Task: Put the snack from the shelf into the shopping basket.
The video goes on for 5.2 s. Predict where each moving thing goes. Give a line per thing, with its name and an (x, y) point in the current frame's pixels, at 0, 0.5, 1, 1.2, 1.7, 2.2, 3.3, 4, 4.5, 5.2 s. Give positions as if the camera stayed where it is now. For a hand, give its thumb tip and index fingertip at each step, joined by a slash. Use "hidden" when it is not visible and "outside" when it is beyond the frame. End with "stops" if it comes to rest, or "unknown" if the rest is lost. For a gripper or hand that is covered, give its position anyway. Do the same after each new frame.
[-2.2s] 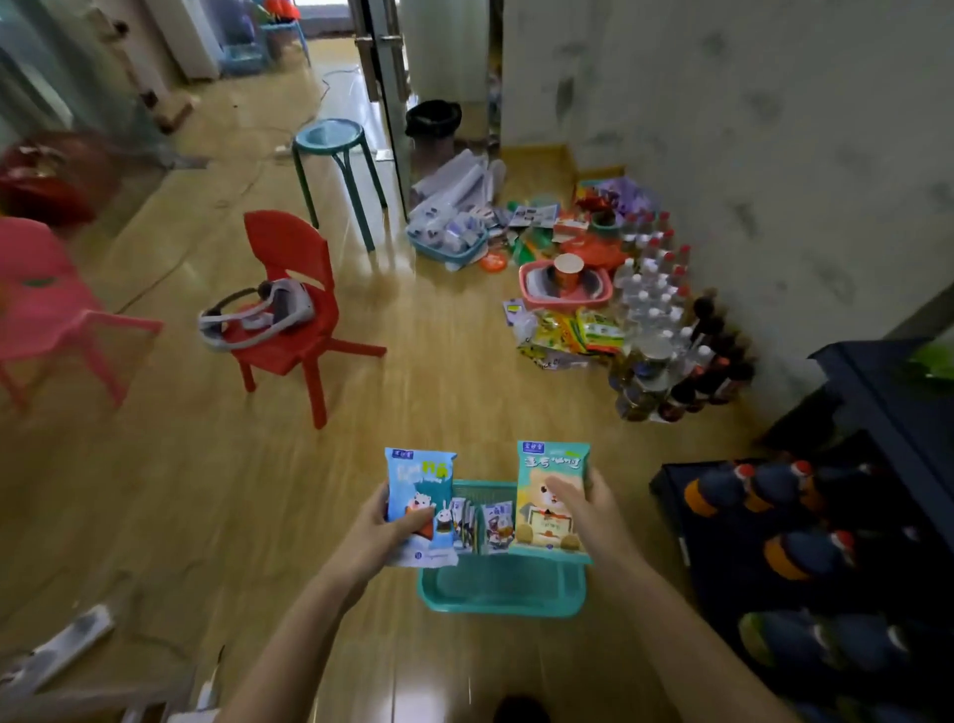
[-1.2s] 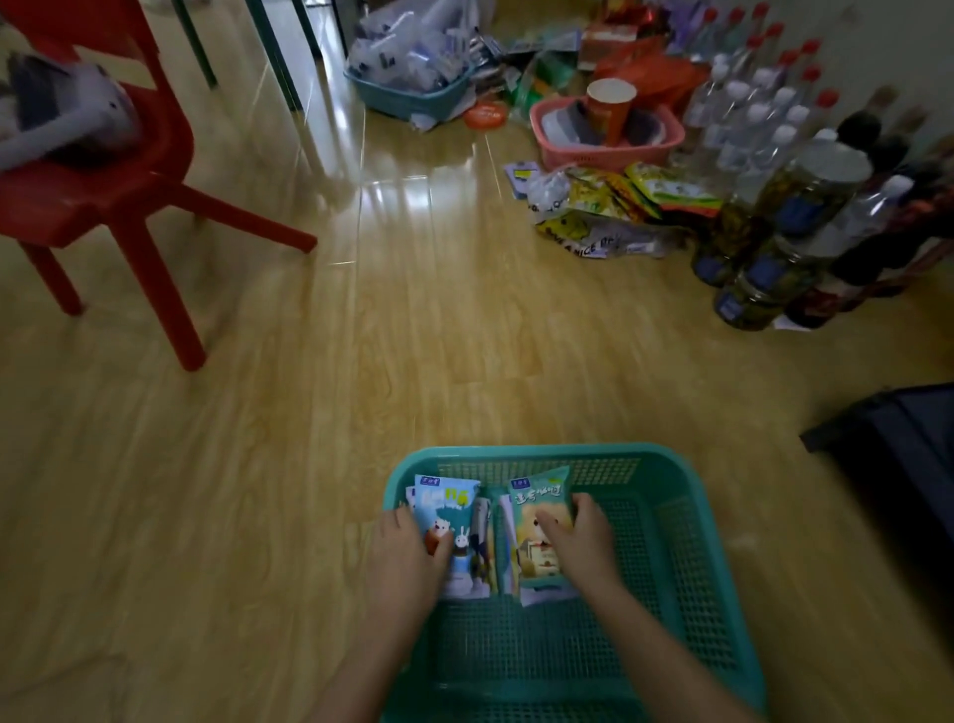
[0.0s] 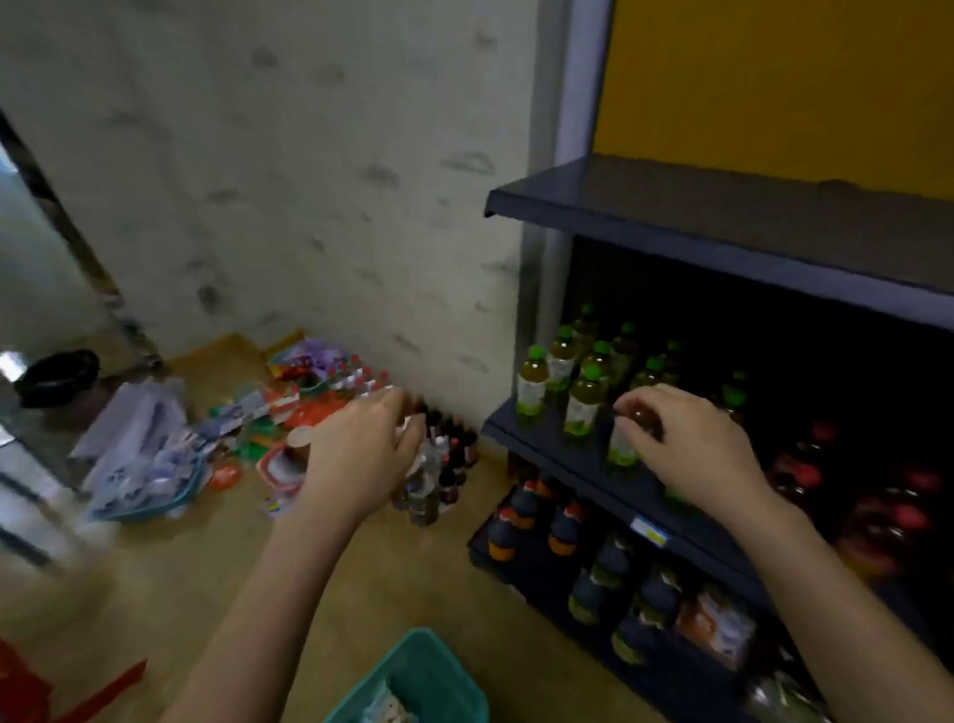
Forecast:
blue snack packet: hidden outside outside outside outside outside outside outside (517, 709) (381, 691)
left hand: (424, 404)/(405, 411) outside unknown
right hand: (616, 409)/(611, 401) outside unknown

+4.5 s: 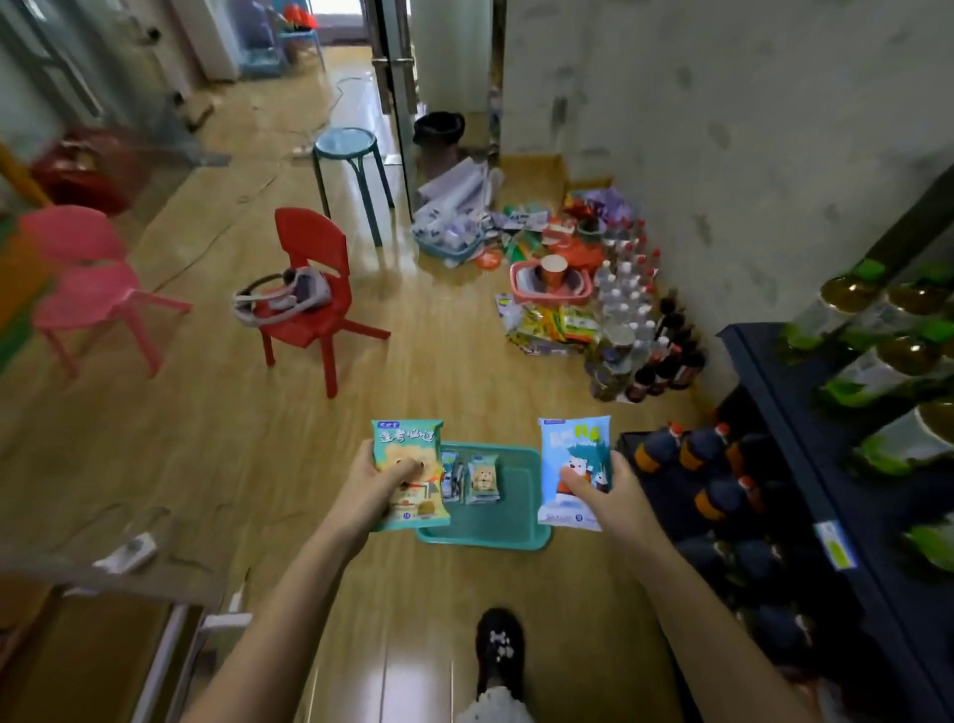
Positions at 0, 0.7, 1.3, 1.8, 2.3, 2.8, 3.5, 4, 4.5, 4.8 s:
green bear snack packet: (408, 474) (435, 444) (441, 467) stops
blue snack packet: (574, 471) (489, 449) (481, 469) stops
left hand: (422, 462)/(408, 448) (434, 437)/(432, 431) (440, 462)/(429, 463) (441, 425)/(436, 418) (535, 223)/(534, 219) (943, 240)/(949, 222) unknown
right hand: (562, 469)/(568, 453) (485, 442)/(488, 436) (477, 466)/(490, 461) (502, 440)/(510, 438) (708, 284)/(710, 283) outside unknown

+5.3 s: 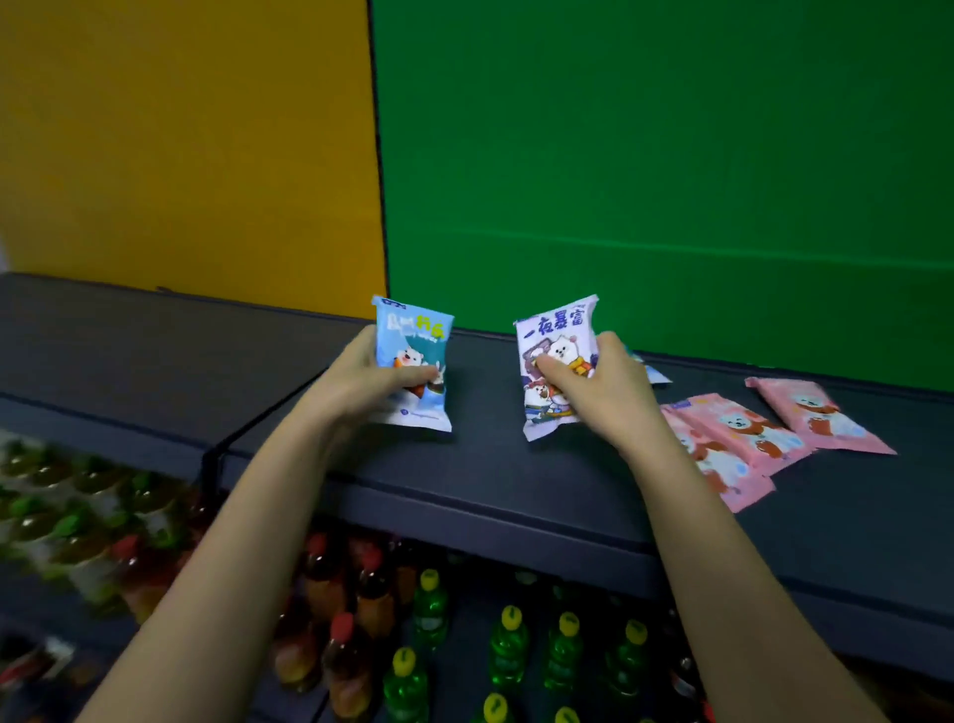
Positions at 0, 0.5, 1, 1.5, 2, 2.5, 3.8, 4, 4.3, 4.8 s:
blue snack packet: (411, 364) outside hidden outside outside outside outside hidden hidden hidden
white and purple snack packet: (558, 367) outside outside outside outside outside outside stops
left hand: (437, 372)/(421, 347) outside unknown
right hand: (537, 352)/(569, 356) outside unknown

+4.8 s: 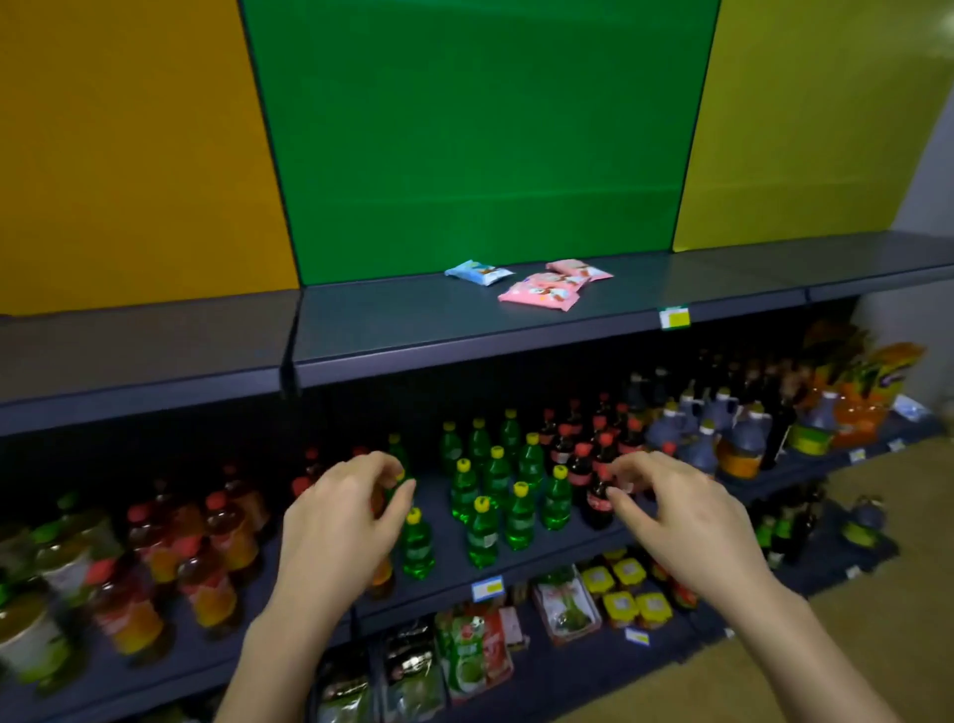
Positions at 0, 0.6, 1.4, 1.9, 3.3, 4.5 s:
pink snack packet: (538, 297) (538, 297) (532, 286) (492, 260) outside hidden
pink snack packet: (555, 282) (555, 282) (558, 279) (572, 256) (316, 470) outside
pink snack packet: (578, 270) (578, 270) (578, 270) (583, 279) (292, 432) hidden
blue snack packet: (479, 273) (479, 273) (479, 273) (494, 271) (166, 693) hidden
left hand: (414, 478)/(405, 467) (535, 308)/(519, 313) (549, 294)/(523, 290) (509, 253)/(484, 264) (208, 676)/(153, 698) unknown
right hand: (603, 484)/(603, 464) (619, 307)/(615, 303) (548, 277)/(561, 276) (562, 255)/(572, 258) (293, 479)/(286, 490) outside

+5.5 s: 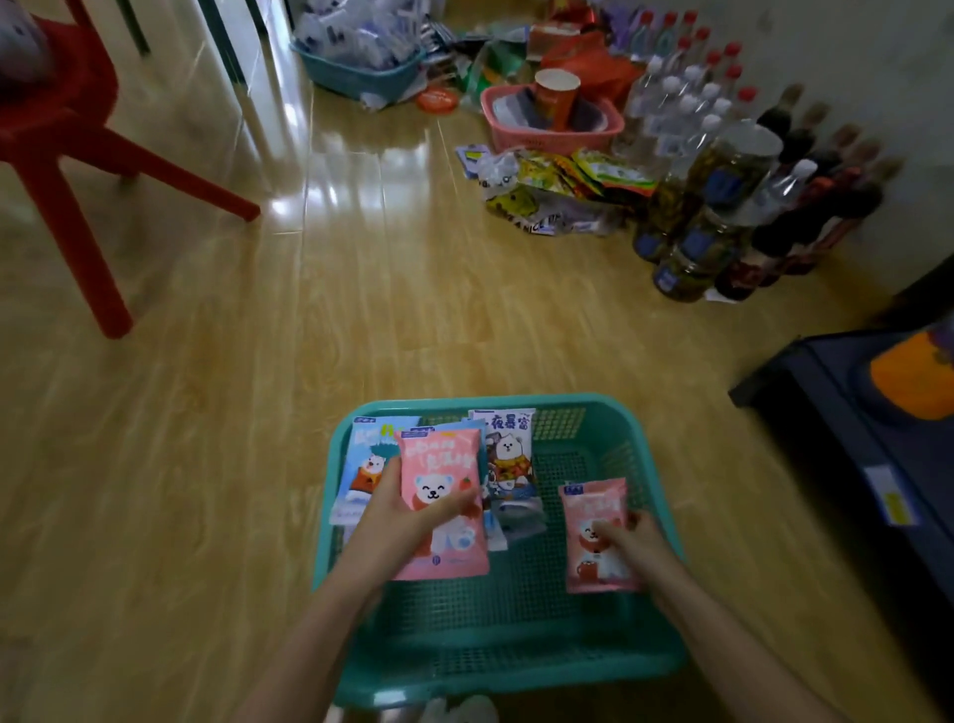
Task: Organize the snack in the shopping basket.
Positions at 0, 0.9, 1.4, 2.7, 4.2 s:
white and purple snack packet: (507, 453) (507, 453) (507, 453) (507, 453) (534, 450)
pink snack packet: (441, 502) (514, 532) (597, 565) (601, 566) (595, 561)
blue snack packet: (486, 492) (449, 521) (456, 561) (425, 599) (425, 596)
left hand: (475, 495)/(446, 465) (474, 509)/(468, 472) (445, 540)/(450, 517) (423, 587)/(425, 564) (413, 554)/(426, 532)
right hand: (593, 530)/(602, 523) (482, 526)/(503, 493) (586, 552)/(596, 536) (571, 525)/(581, 479) (537, 459)/(538, 433)

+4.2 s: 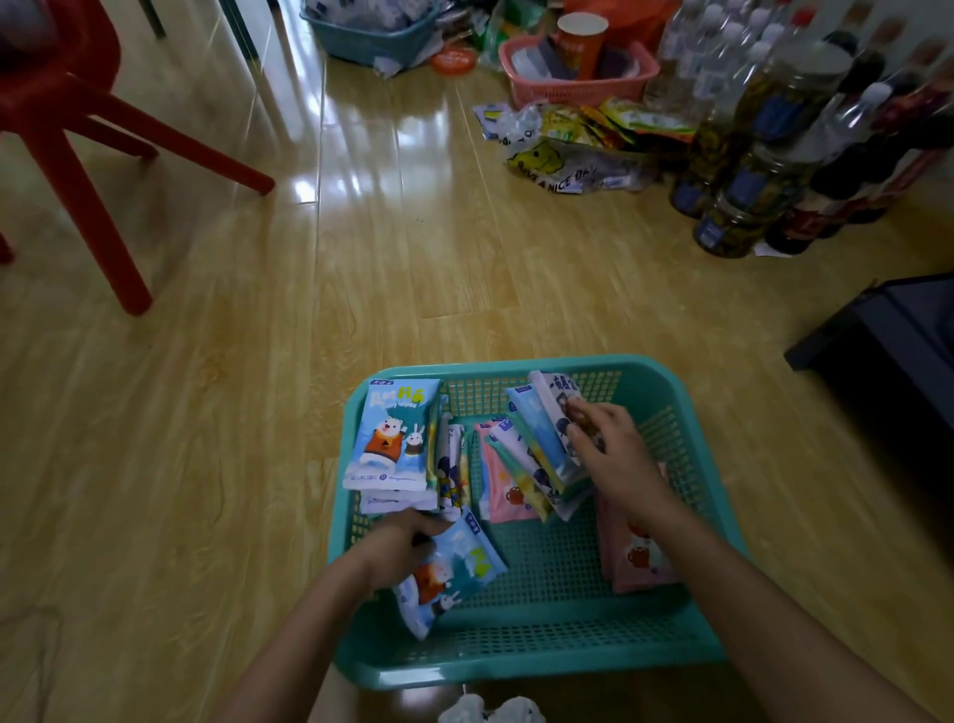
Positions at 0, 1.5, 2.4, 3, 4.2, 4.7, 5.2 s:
blue snack packet: (392, 432) (397, 439) (399, 432) (421, 501) (376, 559) (441, 580) (435, 580)
white and purple snack packet: (563, 417) (516, 414) (555, 401) (572, 578) (568, 568) stops
left hand: (435, 529)/(449, 506) (426, 446)/(379, 447) (425, 436)/(414, 417) (427, 503)/(430, 477) (371, 588)/(352, 520) (431, 543)/(453, 525) (403, 467)/(394, 449)
right hand: (567, 425)/(568, 398) (504, 409)/(547, 441) (558, 395)/(544, 411) (582, 565)/(577, 560) (570, 542)/(588, 562) (594, 450)/(592, 454) (489, 417)/(555, 391)

